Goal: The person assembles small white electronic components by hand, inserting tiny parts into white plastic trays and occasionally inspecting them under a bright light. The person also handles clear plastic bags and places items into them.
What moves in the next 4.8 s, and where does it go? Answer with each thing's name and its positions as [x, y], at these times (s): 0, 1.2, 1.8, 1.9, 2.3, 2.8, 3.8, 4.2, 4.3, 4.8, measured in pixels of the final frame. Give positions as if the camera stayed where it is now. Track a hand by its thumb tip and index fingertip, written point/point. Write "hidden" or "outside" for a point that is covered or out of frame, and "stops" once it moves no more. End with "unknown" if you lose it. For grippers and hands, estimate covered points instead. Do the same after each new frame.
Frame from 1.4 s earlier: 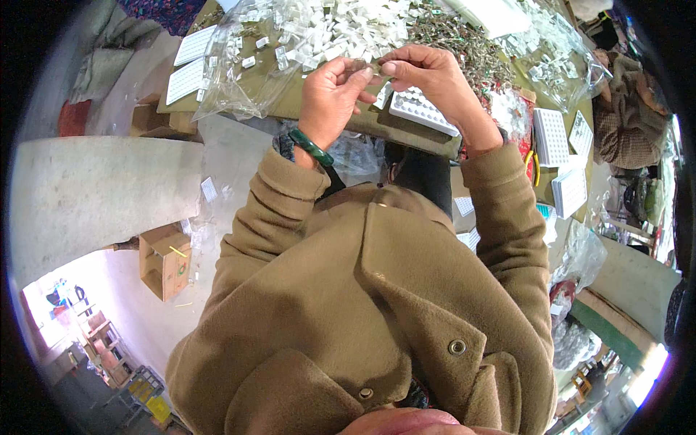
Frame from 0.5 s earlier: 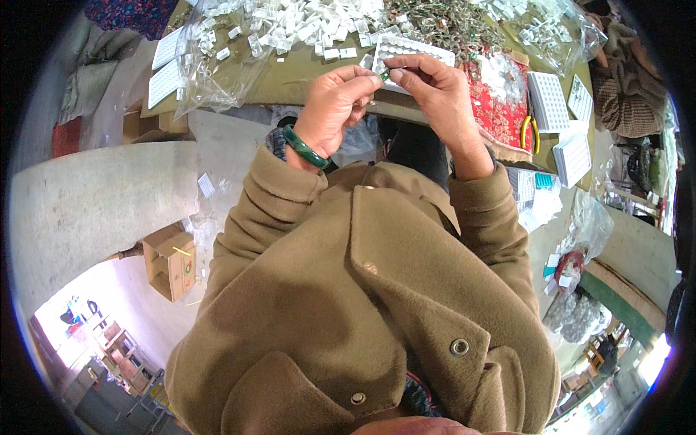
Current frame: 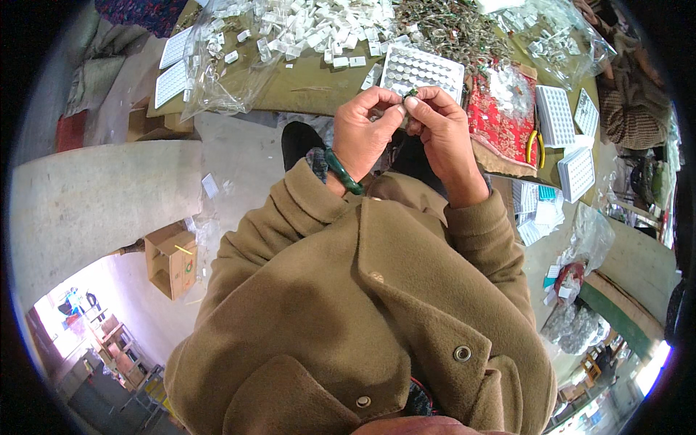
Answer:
LED wire string with green circuit board: [410, 95] [401, 95] [407, 104] [407, 101] [403, 98] [403, 140] [390, 126] [385, 121] stops
small white hinged plastic case: [372, 76] [376, 93] [391, 91] [393, 90] [401, 86] [395, 87] [365, 84] [364, 91] [364, 92] [366, 86]
left hand: [400, 109]/[400, 108] [357, 89]/[360, 93] [384, 104]/[392, 94] [386, 102]/[391, 92] [391, 99]/[394, 83] [389, 98]/[396, 96] [356, 91]/[368, 90] [363, 101]/[375, 96] stops
right hand: [411, 100]/[413, 99] [401, 107]/[405, 105] [413, 105]/[409, 107] [412, 105]/[408, 106] [406, 106]/[404, 106] [402, 110]/[401, 103] [403, 100]/[406, 88] [398, 86]/[398, 82] [407, 80]/[406, 75] [403, 82]/[399, 77]

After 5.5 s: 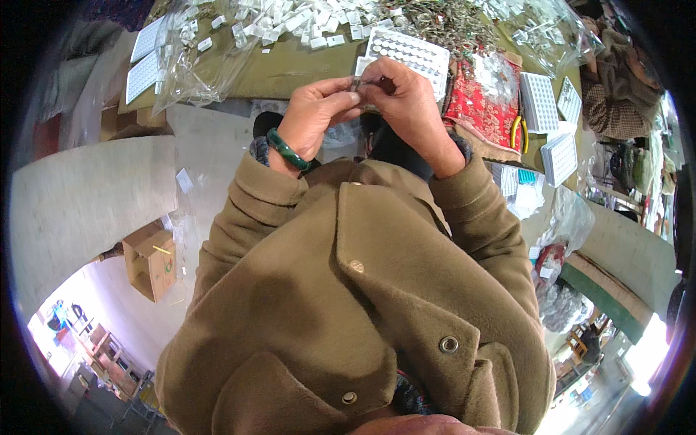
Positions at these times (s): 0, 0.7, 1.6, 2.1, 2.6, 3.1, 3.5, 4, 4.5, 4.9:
LED wire string with green circuit board: [373, 111] [378, 119] hidden hidden [377, 126] [385, 124] [393, 135] [402, 148] [409, 145] [398, 142]
small white hinged plastic case: [359, 78] [364, 78] [365, 82] [370, 74] [380, 90] [382, 95] [400, 113] [427, 122] [434, 112] [422, 102]
left hand: [353, 90]/[361, 81] [363, 83]/[371, 89] [363, 87]/[373, 80] [359, 86]/[370, 82] [359, 92]/[374, 91] [367, 87]/[381, 96] [385, 102]/[397, 116] [421, 122]/[432, 130] [424, 103]/[437, 117] [413, 94]/[421, 107]
right hand: [366, 88]/[370, 81] [402, 64]/[403, 57] [384, 84]/[378, 79] [381, 71]/[382, 67] [385, 81]/[368, 82] [386, 113]/[377, 81] [404, 126]/[404, 104] [468, 108]/[471, 98] [481, 103]/[476, 92] [440, 107]/[440, 104]

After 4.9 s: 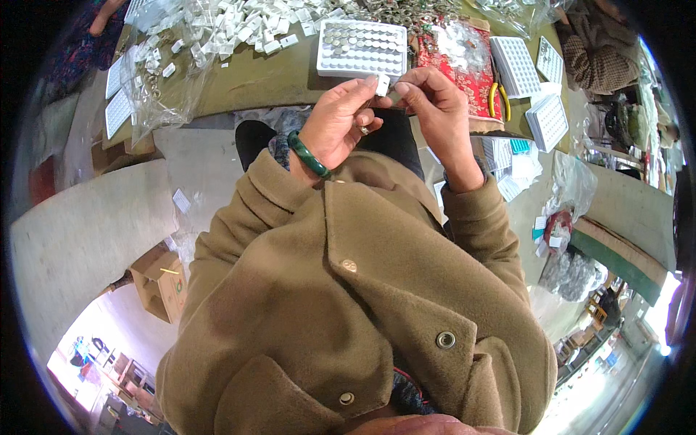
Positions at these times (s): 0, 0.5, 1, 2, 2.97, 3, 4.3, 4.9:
LED wire string with green circuit board: [364, 130] [358, 140] [350, 137] hidden hidden hidden hidden hidden
LED wire string with green circuit board: hidden hidden hidden [358, 117] [343, 127] [344, 128] [362, 28] [330, 58]
left hand: [370, 78]/[383, 90] [369, 89]/[378, 98] [366, 89]/[374, 99] [368, 64]/[372, 70] [359, 73]/[364, 82] [358, 74]/[363, 82] [360, 49]/[347, 36] [329, 66]/[331, 62]
right hand: [403, 87]/[403, 84] [390, 91]/[389, 86] [389, 97]/[389, 93] [434, 1]/outside [437, 28]/[444, 26] [440, 26]/[446, 22] [369, 27]/[363, 20] [337, 56]/[341, 57]

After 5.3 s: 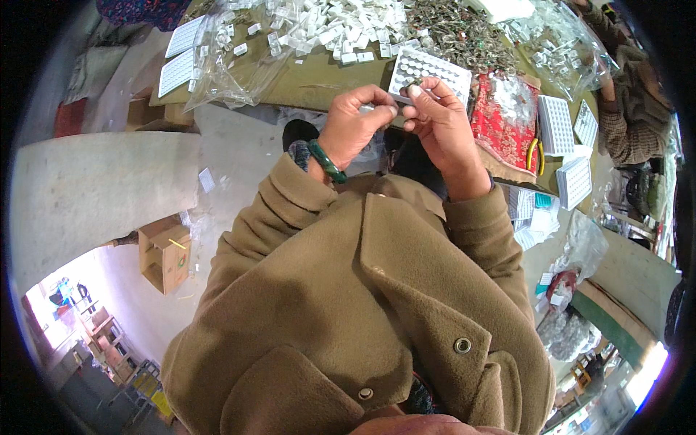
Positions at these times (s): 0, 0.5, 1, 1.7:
LED wire string with green circuit board: [408, 91] [402, 95] [403, 83] [388, 94]
small white hinged plastic case: [349, 58] [353, 57] [383, 77] [384, 83]
left hand: [395, 110]/[396, 110] [350, 60]/[347, 51] [365, 82]/[375, 78] [374, 97]/[379, 78]
right hand: [414, 88]/[418, 88] [400, 102]/[405, 104] [408, 89]/[405, 90] [393, 103]/[388, 100]

